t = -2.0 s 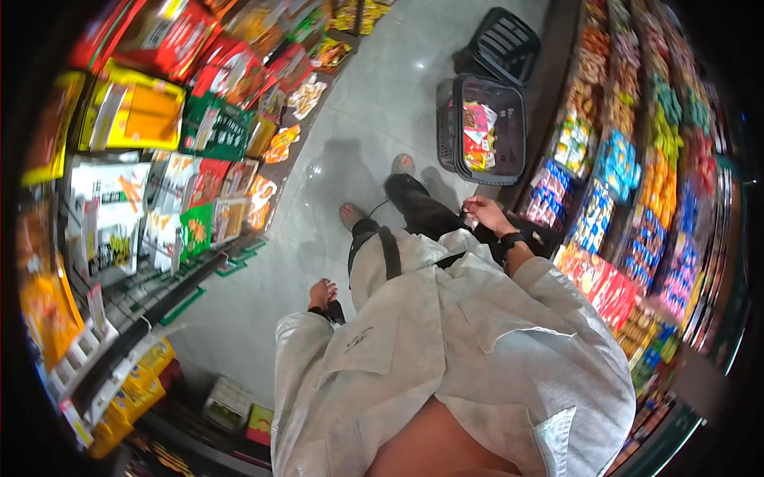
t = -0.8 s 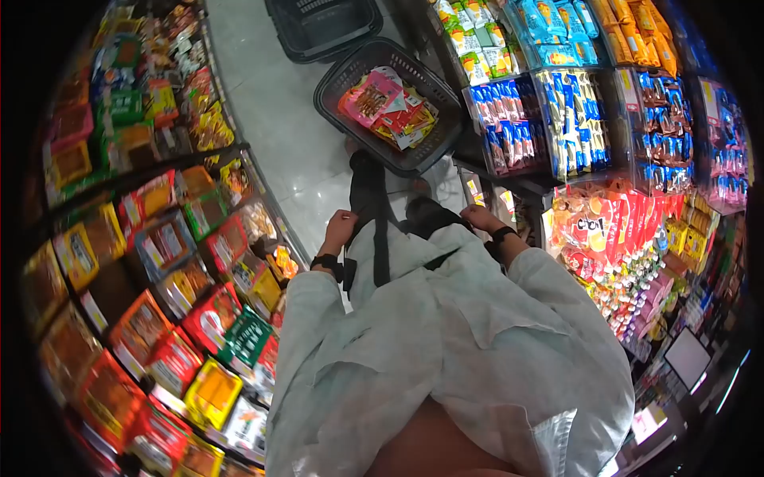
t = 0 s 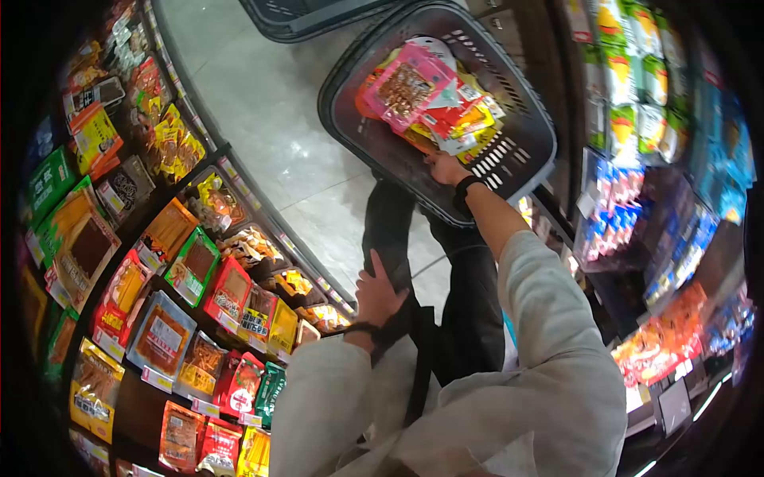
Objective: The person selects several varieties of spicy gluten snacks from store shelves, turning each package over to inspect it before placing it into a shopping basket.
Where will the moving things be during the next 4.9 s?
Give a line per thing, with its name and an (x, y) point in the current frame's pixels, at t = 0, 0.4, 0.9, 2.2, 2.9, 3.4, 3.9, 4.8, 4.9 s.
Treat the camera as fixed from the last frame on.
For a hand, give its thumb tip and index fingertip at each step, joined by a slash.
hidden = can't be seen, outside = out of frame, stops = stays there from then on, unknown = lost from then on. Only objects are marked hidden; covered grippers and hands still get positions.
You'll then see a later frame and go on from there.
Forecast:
orange spicy gluten snack packet: (372, 103) (374, 100) (527, 329) (397, 460) (363, 470) (339, 467) (353, 462) (384, 460) (389, 464)
left hand: (405, 291)/(369, 250) (412, 293)/(374, 257) (432, 287)/(423, 268) outside outside outside outside outside outside
right hand: (432, 165)/(427, 161) (441, 172)/(433, 165) (567, 406)/(548, 390) outside outside outside outside outside outside

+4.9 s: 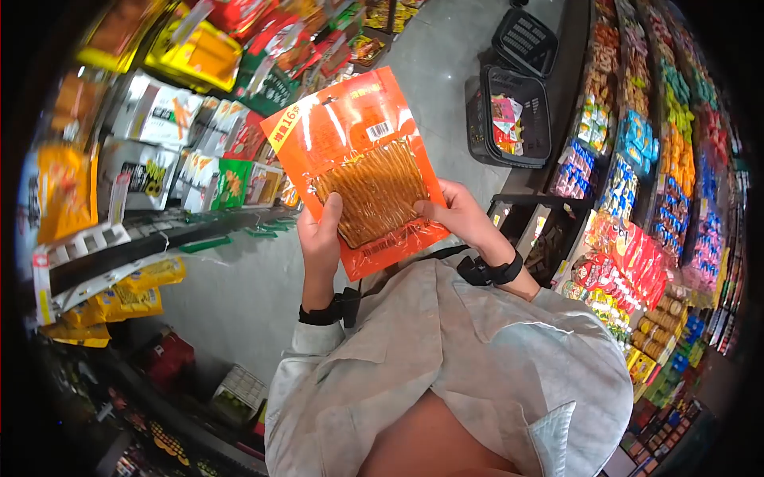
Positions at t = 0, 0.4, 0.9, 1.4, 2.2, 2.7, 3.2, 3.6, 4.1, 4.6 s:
orange spicy gluten snack packet: (359, 172) (423, 154) (421, 156) (421, 138) (324, 162) (309, 193) (420, 89) (451, 78) (417, 52) (334, 21)
left hand: (333, 196)/(340, 182) (468, 168)/(459, 156) (476, 176)/(462, 163) (451, 163)/(440, 149) (326, 203)/(287, 183) (286, 231)/(280, 217) (428, 78)/(412, 71) (463, 52)/(451, 45) (412, 24)/(401, 21) (315, 4)/(310, 5)
right hand: (415, 207)/(405, 194) (525, 177)/(513, 171) (528, 179)/(515, 172) (499, 164)/(492, 156) (336, 236)/(311, 216) (316, 175)/(303, 162) (440, 63)/(422, 64) (473, 45)/(456, 45) (427, 17)/(414, 20) outside

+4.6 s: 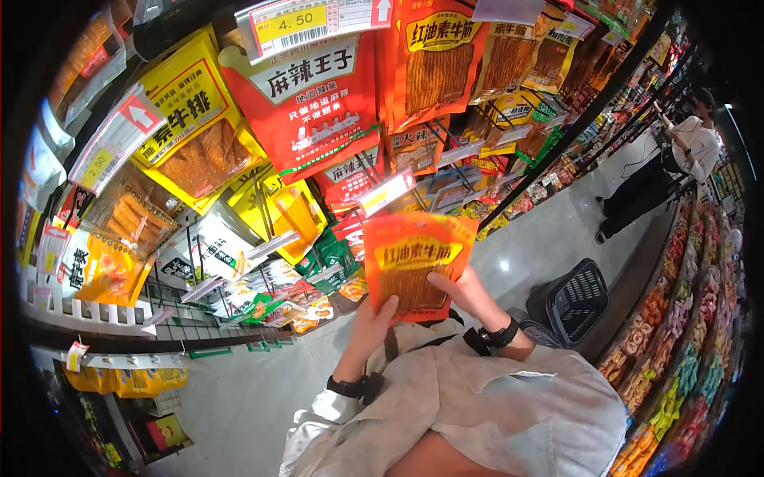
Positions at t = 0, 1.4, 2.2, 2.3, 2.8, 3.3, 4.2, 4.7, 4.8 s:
orange spicy gluten snack packet: (417, 265) (452, 114) (441, 88) (441, 84) (431, 60) stops
left hand: (395, 298)/(394, 285) (483, 188)/(467, 177) (464, 158)/(449, 146) (463, 154)/(450, 141) (465, 203)/(428, 180) (476, 322)/(467, 318) (406, 469)/(397, 463) (371, 441)/(360, 434) (358, 430)/(348, 423)
right hand: (431, 278)/(428, 263) (529, 167)/(515, 150) (513, 145)/(501, 129) (512, 146)/(499, 127) (508, 165)/(507, 130) (482, 284)/(479, 281) (454, 335)/(445, 326) (420, 75)/(447, 31) (404, 62)/(425, 22)

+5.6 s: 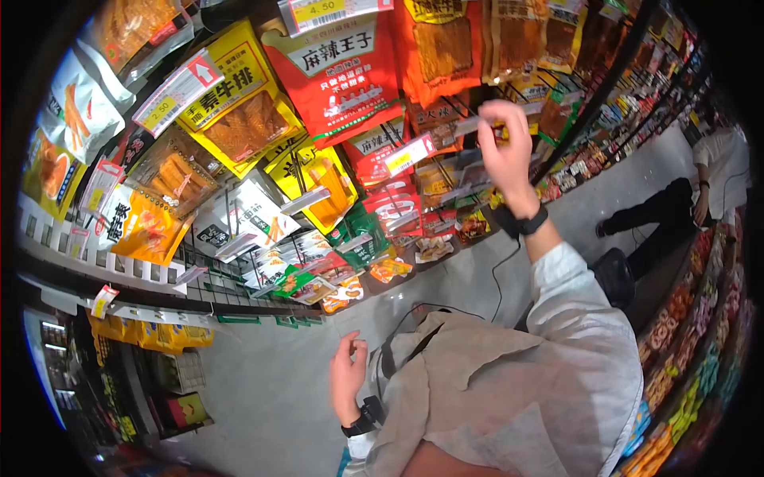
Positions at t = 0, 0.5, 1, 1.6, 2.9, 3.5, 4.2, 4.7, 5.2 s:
pink snack packet with cartoon woman: hidden (541, 341) (541, 341) (541, 341) (541, 341) (541, 341) (554, 351) (532, 294) (457, 338)
left hand: (362, 344)/(356, 334) (378, 384)/(378, 371) (357, 405)/(358, 406) (443, 403)/(440, 403) (424, 354)/(420, 354) (434, 373)/(429, 374) (441, 332)/(439, 332) (494, 299)/(496, 286) (453, 359)/(457, 343)
right hand: (485, 121)/(487, 114) (494, 390)/(496, 389) (501, 422)/(497, 425) (529, 405)/(524, 407) (520, 382)/(515, 385) (525, 341)/(521, 342) (563, 358)/(562, 359) (530, 331)/(530, 318) (490, 391)/(489, 377)

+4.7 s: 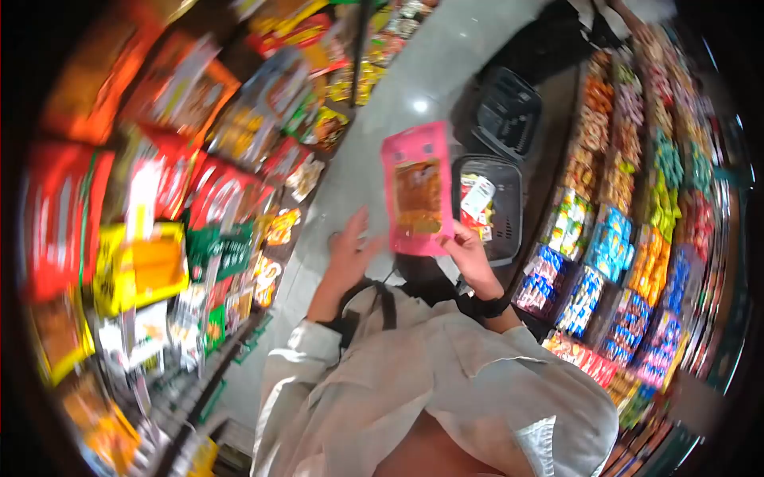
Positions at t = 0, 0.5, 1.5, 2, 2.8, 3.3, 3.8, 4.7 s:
pink snack packet with cartoon woman: (419, 191) (359, 335) (391, 451) (386, 467) (453, 416) (497, 365) (487, 333) (326, 350)
left hand: (374, 233)/(368, 214) (366, 357)/(358, 334) (374, 466)/(369, 456) outside (472, 432)/(453, 415) (507, 374)/(496, 357) (482, 341)/(477, 329) (309, 380)/(310, 349)
right hand: (441, 241)/(432, 226) (432, 354)/(418, 347) (399, 447)/(391, 441) (383, 461)/(374, 453) (464, 414)/(440, 400) (507, 367)/(490, 364) (486, 331)/(475, 324) (309, 357)/(297, 333)

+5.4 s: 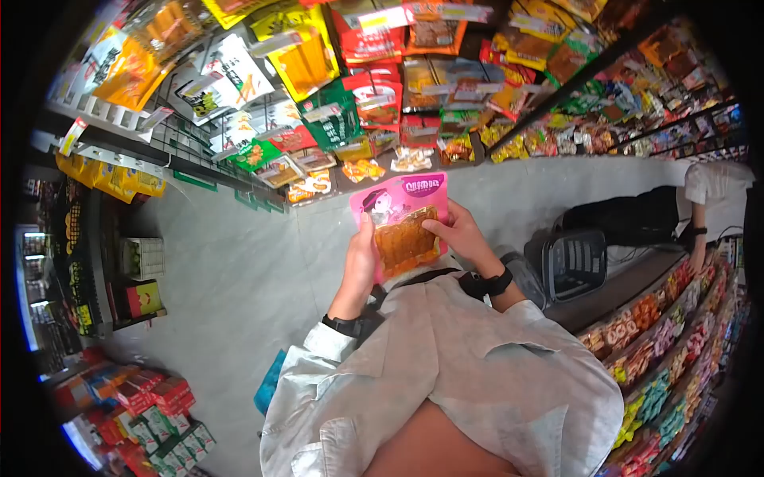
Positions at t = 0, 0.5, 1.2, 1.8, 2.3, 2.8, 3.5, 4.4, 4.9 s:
pink snack packet with cartoon woman: (403, 229) (438, 278) (388, 312) (350, 359) (345, 295) (434, 211) (496, 153) (525, 145) (608, 182)
left hand: (365, 214)/(394, 217) (428, 290)/(428, 284) (381, 346)/(378, 335) (349, 387)/(345, 375) (344, 328)/(340, 317) (421, 243)/(420, 229) (463, 162)/(470, 150) (517, 132)/(515, 139) (614, 177)/(608, 178)
right hand: (426, 222)/(423, 204) (453, 275)/(451, 262) (425, 330)/(412, 320) (388, 370)/(379, 357) (382, 308)/(372, 296) (458, 237)/(453, 225) (498, 181)/(500, 171) (531, 166)/(533, 158) (612, 197)/(620, 198)

